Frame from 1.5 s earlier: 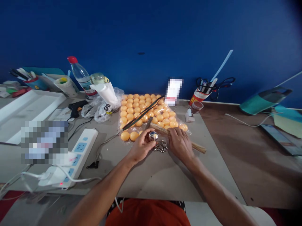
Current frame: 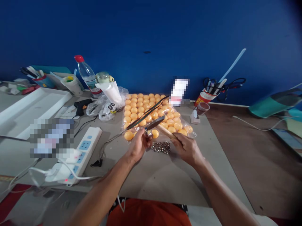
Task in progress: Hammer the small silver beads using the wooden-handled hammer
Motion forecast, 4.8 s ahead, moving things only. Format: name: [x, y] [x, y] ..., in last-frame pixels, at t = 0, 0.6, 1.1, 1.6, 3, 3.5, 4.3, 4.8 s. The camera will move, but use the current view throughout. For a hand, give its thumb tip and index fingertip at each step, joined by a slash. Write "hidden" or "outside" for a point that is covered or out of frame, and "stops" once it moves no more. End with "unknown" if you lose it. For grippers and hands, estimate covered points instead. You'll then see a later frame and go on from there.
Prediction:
wooden-handled hammer: [170, 134] [169, 135] [171, 136] [170, 137] [175, 129] [172, 132] [174, 128] [169, 137]
left hand: [145, 125]/[148, 132] [144, 125]/[148, 134] [144, 126]/[149, 135] [144, 125]/[148, 135] [151, 132]/[154, 128] [157, 135]/[158, 131] [149, 128]/[152, 129] [144, 124]/[149, 135]
right hand: [173, 139]/[171, 138] [173, 139]/[171, 138] [174, 140]/[171, 138] [173, 141]/[170, 139] [177, 134]/[175, 127] [174, 136]/[172, 129] [176, 134]/[173, 128] [171, 141]/[167, 137]

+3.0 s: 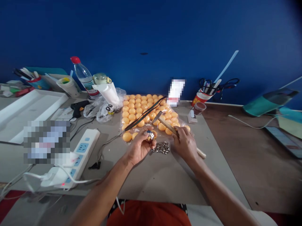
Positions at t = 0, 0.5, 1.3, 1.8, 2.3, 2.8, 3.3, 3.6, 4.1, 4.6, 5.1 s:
wooden-handled hammer: [173, 129] [170, 132] [171, 129] [166, 137] stops
ball studded with silver beads: [150, 136] [152, 137] [149, 134] [146, 134] [145, 133] stops
left hand: [149, 133]/[152, 129] [156, 135]/[156, 132] [147, 129]/[151, 130] [142, 125]/[147, 136] [139, 124]/[147, 132] [137, 124]/[144, 129] [139, 124]/[145, 128] stops
right hand: [175, 134]/[173, 127] [172, 136]/[170, 129] [174, 134]/[172, 128] [170, 141]/[166, 138] stops

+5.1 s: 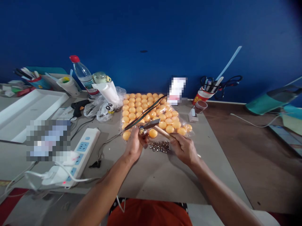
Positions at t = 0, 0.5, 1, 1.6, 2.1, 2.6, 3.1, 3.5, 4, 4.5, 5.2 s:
left hand: [140, 123]/[144, 126] [140, 124]/[145, 126] [140, 124]/[145, 126] [139, 124]/[144, 126] [139, 123]/[144, 125] [140, 124]/[144, 123] [143, 126]/[144, 121] [144, 127]/[145, 122] stops
right hand: [172, 139]/[168, 136] [172, 140]/[167, 138] [172, 139]/[168, 137] [172, 140]/[168, 137] [172, 139]/[167, 137] [171, 141]/[167, 137] [172, 140]/[168, 137] [172, 140]/[168, 137] [171, 140]/[167, 138] [172, 139]/[168, 137] [173, 134]/[172, 131]

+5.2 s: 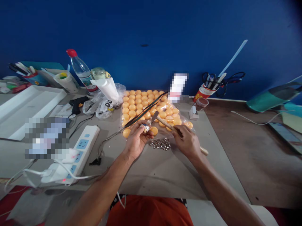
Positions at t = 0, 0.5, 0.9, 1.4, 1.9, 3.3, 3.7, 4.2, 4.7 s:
ball studded with silver beads: [146, 128] [142, 128] [144, 129] [145, 130] [147, 131] [149, 130] [149, 130] [150, 131] [153, 133]
left hand: [146, 125]/[146, 123] [143, 123]/[143, 123] [143, 123]/[145, 124] [146, 124]/[147, 125] [145, 123]/[150, 125] [155, 134]/[152, 124] [156, 134]/[151, 125] [157, 136]/[154, 126] [161, 138]/[157, 128]
right hand: [173, 131]/[172, 128] [173, 132]/[172, 127] [171, 132]/[171, 124] [168, 140]/[165, 142] [167, 140]/[165, 143] [169, 141]/[163, 141] [169, 141]/[164, 142] [171, 139]/[165, 141] [167, 139]/[164, 138]

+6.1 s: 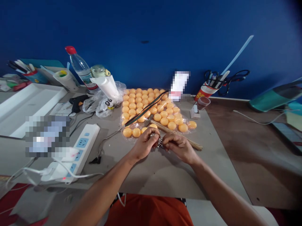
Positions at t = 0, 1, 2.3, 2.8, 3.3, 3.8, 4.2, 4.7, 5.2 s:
ball studded with silver beads: [154, 136] [156, 134] [158, 137] [158, 137] [158, 137] [159, 138] stops
left hand: [160, 134]/[159, 136] [161, 143]/[160, 131] [163, 144]/[162, 133] [161, 144]/[162, 133] stops

